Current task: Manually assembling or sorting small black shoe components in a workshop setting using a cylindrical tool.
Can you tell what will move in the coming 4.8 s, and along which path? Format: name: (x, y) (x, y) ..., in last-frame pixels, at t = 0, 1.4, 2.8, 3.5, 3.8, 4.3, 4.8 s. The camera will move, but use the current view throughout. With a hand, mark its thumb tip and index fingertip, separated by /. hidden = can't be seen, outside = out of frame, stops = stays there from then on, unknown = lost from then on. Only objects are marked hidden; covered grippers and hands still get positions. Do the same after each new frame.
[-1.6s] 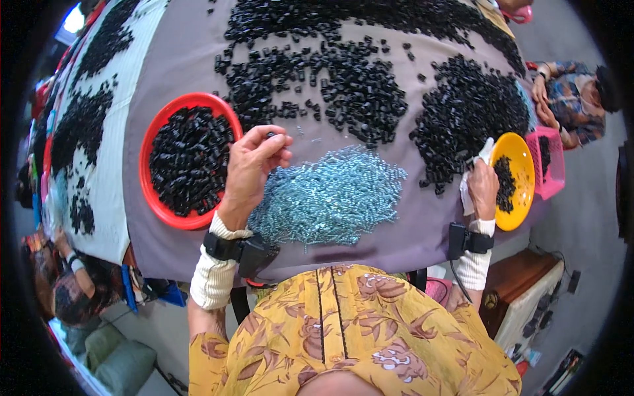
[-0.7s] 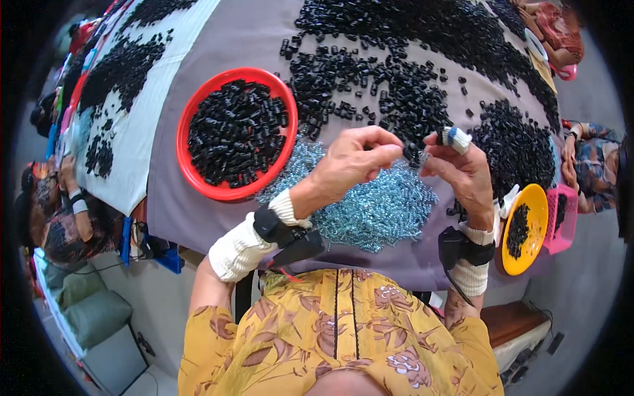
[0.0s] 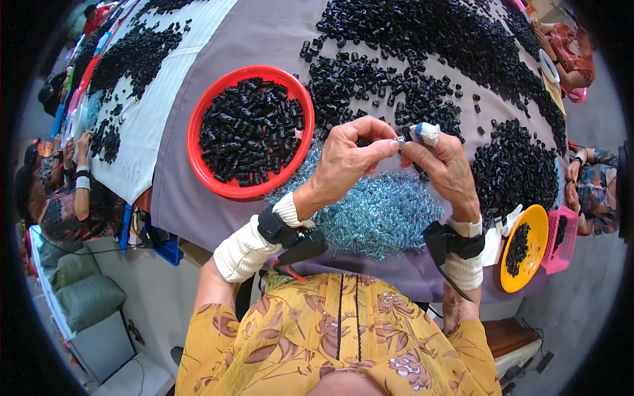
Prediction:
left hand: (395, 146)/(394, 141) (381, 146)/(382, 141) (382, 145)/(383, 139) (382, 142)/(384, 134) (380, 147)/(382, 144) (382, 143)/(382, 136) (385, 147)/(382, 149)

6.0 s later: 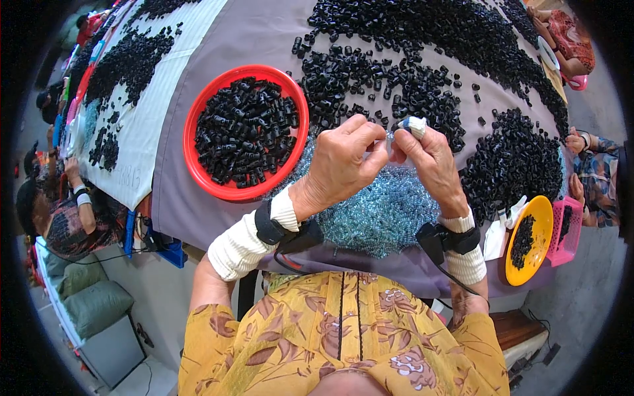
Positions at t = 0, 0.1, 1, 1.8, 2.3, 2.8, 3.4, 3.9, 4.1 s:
small blue metal spring: (389, 138) (389, 139) (390, 142) (391, 144) (389, 153) (389, 145) stops
left hand: (378, 142)/(379, 137) (380, 142)/(379, 137) (379, 145)/(380, 137) (381, 152)/(382, 144) (380, 159)/(382, 155) (376, 153)/(380, 149) stops
right hand: (395, 132)/(394, 144) (394, 136)/(396, 142) (396, 139)/(396, 143) (397, 139)/(401, 147) (392, 148)/(402, 142) (391, 142)/(400, 158) (394, 151)/(402, 147) (390, 149)/(401, 151) (393, 149)/(404, 152)

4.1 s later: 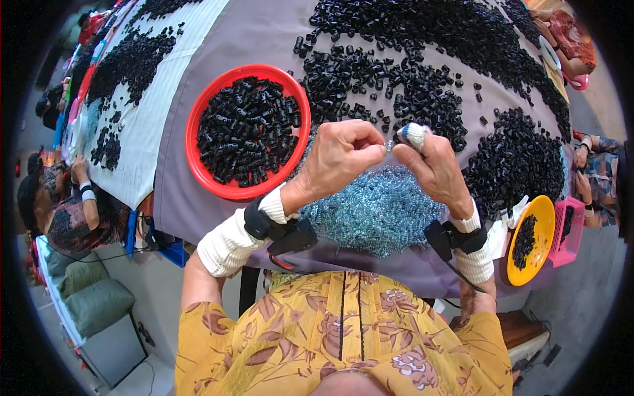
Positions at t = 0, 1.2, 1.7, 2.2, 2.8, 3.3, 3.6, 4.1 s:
left hand: (380, 149)/(377, 149) (378, 146)/(377, 141) (384, 151)/(385, 155) (385, 150)/(387, 152) (391, 156)/(392, 154) (389, 158)/(390, 156) (369, 150)/(371, 150) (337, 121)/(348, 131)
right hand: (395, 148)/(406, 151) (396, 135)/(396, 150) (398, 146)/(404, 143) (398, 145)/(405, 144) (407, 151)/(407, 153) (516, 219)/(515, 219) (539, 240)/(539, 243) (537, 198)/(534, 211)

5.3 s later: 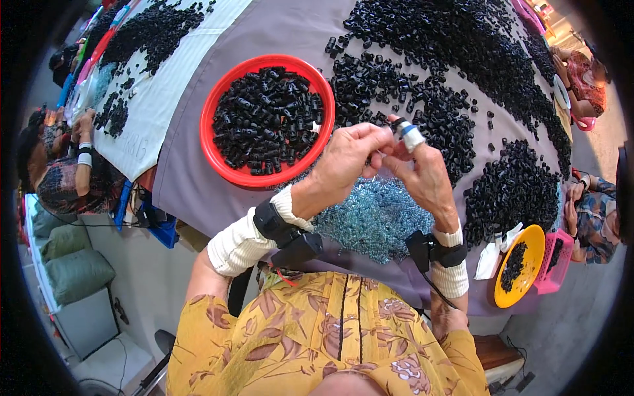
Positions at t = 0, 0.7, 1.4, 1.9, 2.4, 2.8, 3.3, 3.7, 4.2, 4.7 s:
small black plastic piece: hidden (379, 141) (391, 141) (391, 143) (361, 117) (366, 123) (386, 118) (393, 122) (400, 123) (397, 126)
small black plastic cap: hidden hidden hidden hidden hidden hidden (396, 122) (401, 125) (412, 120) (408, 124)
left hand: (385, 132)/(392, 143) (368, 108)/(389, 121) (379, 141)/(386, 133) (384, 146)/(390, 138) (353, 121)/(358, 111) (360, 127)/(365, 117) (379, 122)/(384, 112) (391, 126)/(391, 115) (399, 127)/(400, 116) (395, 133)/(399, 121)
right hand: (387, 156)/(390, 118) (377, 151)/(386, 147) (397, 149)/(406, 135) (401, 149)/(405, 135) (415, 141)/(422, 140) (398, 135)/(401, 132) (394, 129)/(395, 119) (406, 136)/(410, 128) (413, 127)/(422, 120) (410, 131)/(419, 129)

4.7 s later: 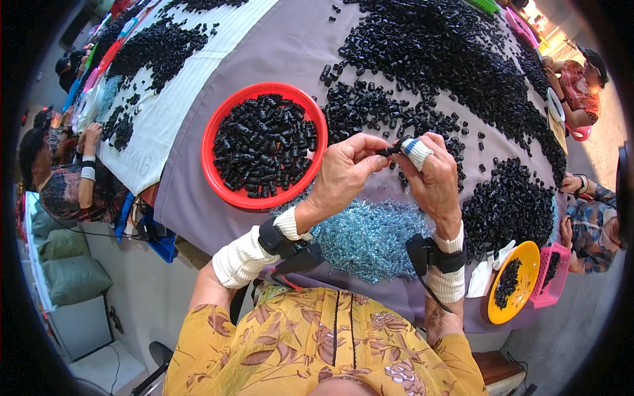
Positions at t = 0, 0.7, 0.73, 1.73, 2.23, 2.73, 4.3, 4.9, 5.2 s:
left hand: (382, 159)/(385, 147) (378, 159)/(382, 146) (379, 159)/(382, 146) (379, 162)/(383, 150) (379, 159)/(381, 149) (377, 163)/(380, 149) (369, 162)/(374, 156) (369, 159)/(375, 165) (363, 147)/(372, 162)
right hand: (396, 157)/(404, 154) (397, 154)/(406, 151) (397, 154)/(406, 151) (394, 159)/(401, 155) (393, 160)/(400, 156) (394, 160)/(399, 157) (380, 171)/(387, 167) (370, 172)/(386, 164) (376, 170)/(392, 166)

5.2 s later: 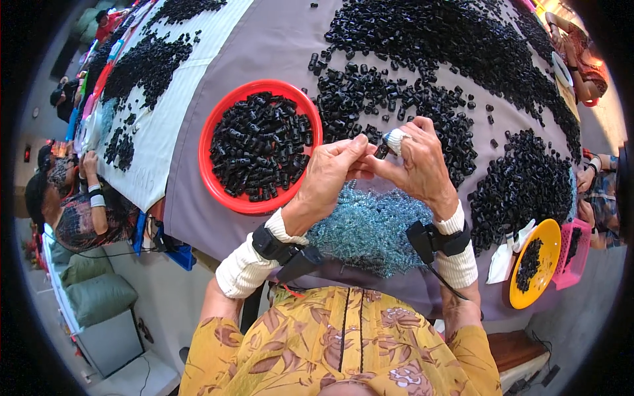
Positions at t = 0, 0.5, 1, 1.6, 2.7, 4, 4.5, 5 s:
left hand: (359, 136)/(373, 151) (378, 152)/(387, 169) (376, 160)/(383, 170) (280, 119)/(297, 124) outside/(84, 364) unknown
right hand: (377, 159)/(394, 153) (380, 166)/(398, 161) (373, 174)/(391, 166) (381, 168)/(403, 165) (415, 170)/(431, 168) (414, 156)/(430, 155) (425, 126)/(425, 122) (415, 125)/(415, 118)

